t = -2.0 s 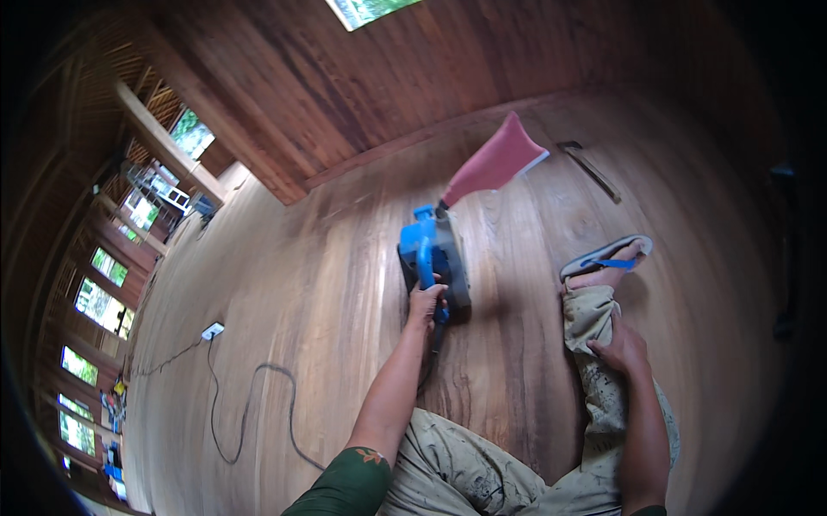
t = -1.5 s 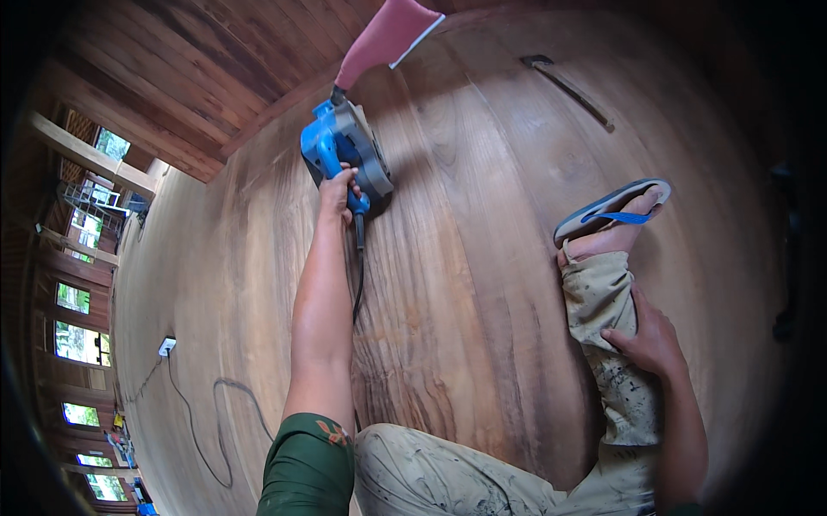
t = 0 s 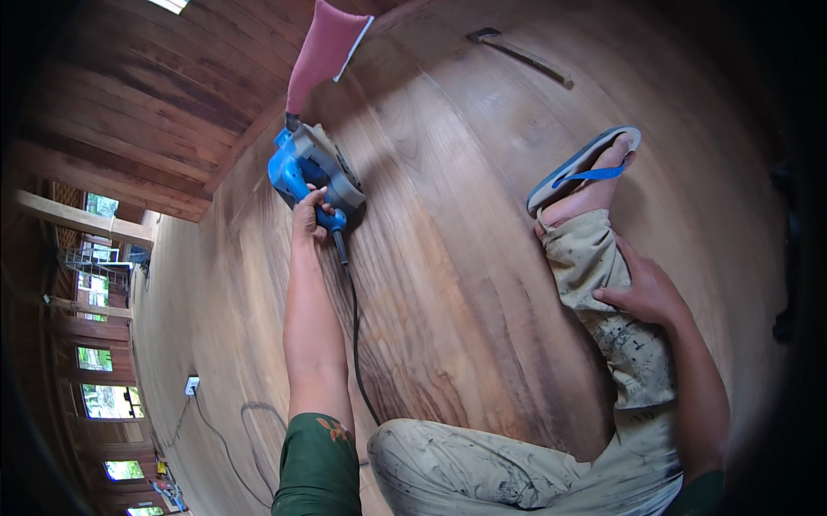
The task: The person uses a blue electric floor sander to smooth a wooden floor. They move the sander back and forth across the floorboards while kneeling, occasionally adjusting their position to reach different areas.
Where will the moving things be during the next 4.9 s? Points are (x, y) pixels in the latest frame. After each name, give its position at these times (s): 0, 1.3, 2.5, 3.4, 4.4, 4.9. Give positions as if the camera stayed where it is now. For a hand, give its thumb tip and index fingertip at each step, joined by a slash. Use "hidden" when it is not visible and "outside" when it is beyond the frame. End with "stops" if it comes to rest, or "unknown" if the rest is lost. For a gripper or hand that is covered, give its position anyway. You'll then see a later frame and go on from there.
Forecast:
blue belt sander with pink dust bag: (314, 173) (345, 209) (419, 259) (382, 151) (449, 298) (380, 156)
left hand: (324, 190)/(314, 188) (357, 234)/(344, 228) (439, 295)/(423, 286) (390, 169)/(378, 163) (469, 344)/(451, 332) (390, 175)/(377, 170)
right hand: (600, 297)/(613, 233) (592, 295)/(610, 233) stops

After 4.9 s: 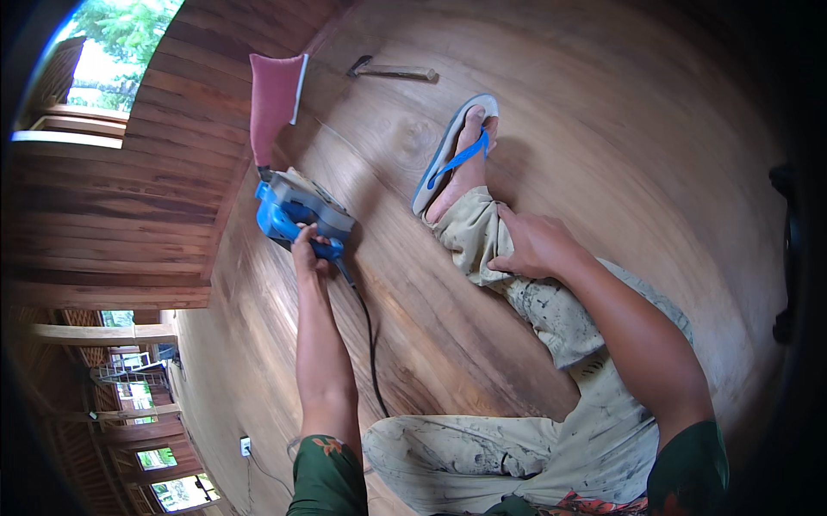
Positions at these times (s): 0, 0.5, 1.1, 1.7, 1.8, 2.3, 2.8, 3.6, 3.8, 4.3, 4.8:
blue belt sander with pink dust bag: (302, 214) (319, 239) (369, 305) (303, 215) (309, 217) (374, 293) (335, 236) (347, 250) (376, 289) (344, 253) (308, 207)
left hand: (315, 226)/(305, 225) (337, 253)/(325, 251) (402, 336)/(385, 330) (316, 221)/(306, 222) (323, 227)/(313, 229) (406, 332)/(390, 325) (354, 255)/(341, 252) (374, 264)/(360, 262) (409, 316)/(393, 311) (361, 269)/(347, 268) (322, 216)/(311, 216)
right hand: (497, 263)/(506, 210) (495, 260)/(506, 208) (491, 263)/(502, 205) (495, 262)/(505, 210) (494, 261)/(505, 209) (493, 262)/(505, 212) (493, 261)/(505, 206) (496, 257)/(506, 201) (508, 227)/(525, 179) (530, 216)/(545, 171) (532, 216)/(549, 167)

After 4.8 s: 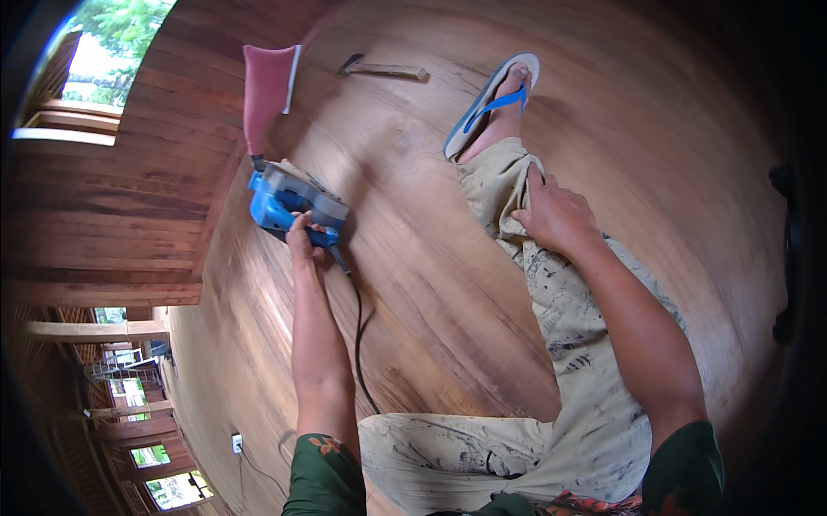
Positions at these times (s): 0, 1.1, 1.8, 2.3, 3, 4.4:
blue belt sander with pink dust bag: (296, 204) (311, 194) (367, 252) (388, 281) (305, 193) (300, 236)
left hand: (310, 213)/(299, 213) (325, 203)/(314, 205) (395, 283)/(378, 276) (423, 320)/(404, 311) (318, 203)/(308, 201) (318, 252)/(307, 251)

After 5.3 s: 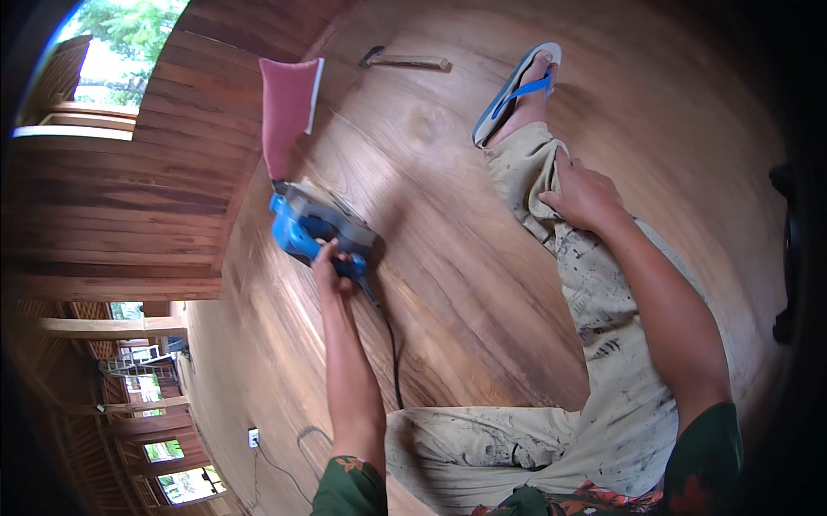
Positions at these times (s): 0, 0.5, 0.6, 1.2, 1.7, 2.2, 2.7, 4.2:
blue belt sander with pink dust bag: (320, 228) (314, 200) (327, 216) (367, 252) (311, 171) (353, 254) (342, 252) (340, 234)
left hand: (337, 243)/(326, 243) (330, 212)/(319, 211) (347, 232)/(334, 230) (393, 285)/(378, 282) (319, 179)/(311, 179) (380, 278)/(366, 273) (364, 274)/(352, 272) (356, 254)/(345, 252)

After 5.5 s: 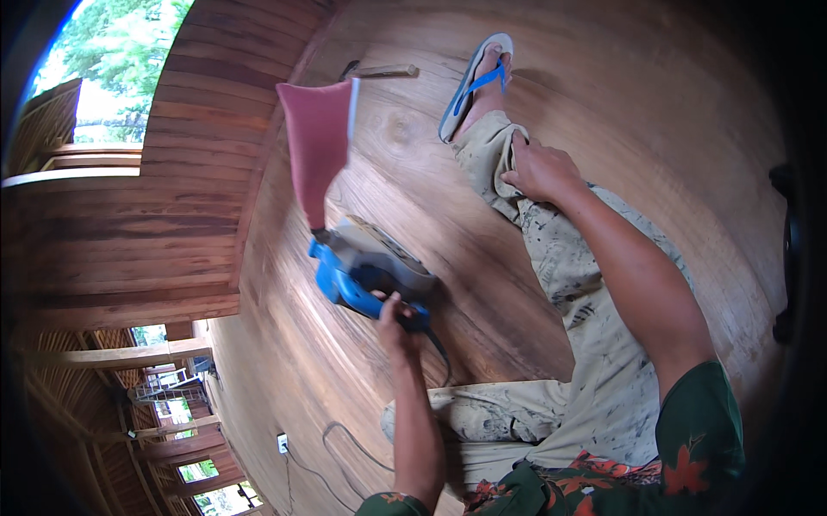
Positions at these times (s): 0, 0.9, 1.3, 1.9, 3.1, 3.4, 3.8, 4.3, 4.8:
blue belt sander with pink dust bag: (370, 271) (381, 270) (397, 267) (336, 189) (318, 214) (341, 234) (403, 289) (336, 206) (350, 232)
left hand: (396, 296)/(381, 293) (411, 301)/(396, 298) (427, 302)/(412, 296) (349, 195)/(338, 197) (328, 217)/(321, 221) (356, 249)/(344, 247) (438, 328)/(422, 323) (344, 216)/(336, 214) (365, 248)/(354, 245)

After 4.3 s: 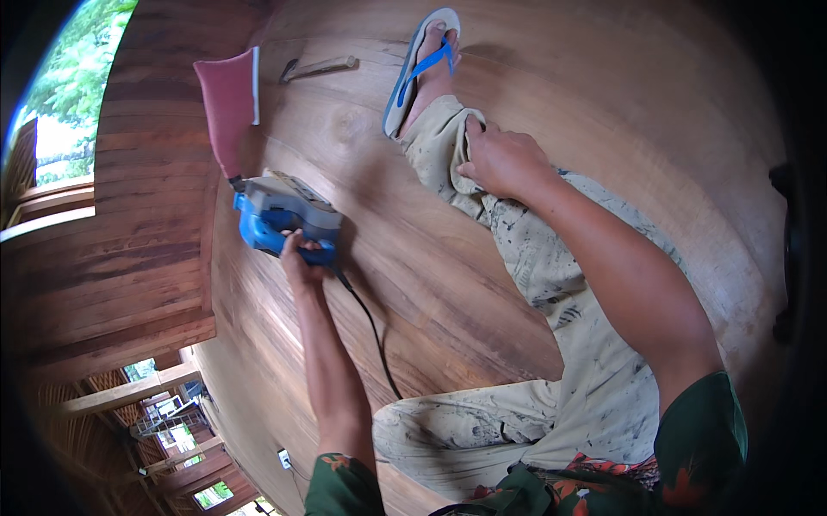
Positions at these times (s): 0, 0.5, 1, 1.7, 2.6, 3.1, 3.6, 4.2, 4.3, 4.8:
blue belt sander with pink dust bag: (287, 221) (304, 247) (355, 307) (284, 249) (290, 219) (307, 224) (392, 287) (278, 178) (283, 185) (387, 291)
left hand: (297, 230)/(288, 229) (322, 262)/(311, 260) (395, 334)/(378, 332) (298, 259)/(289, 259) (301, 230)/(292, 231) (326, 236)/(314, 235) (444, 322)/(422, 318) (287, 177)/(283, 183) (293, 187)/(288, 192) (434, 324)/(414, 321)

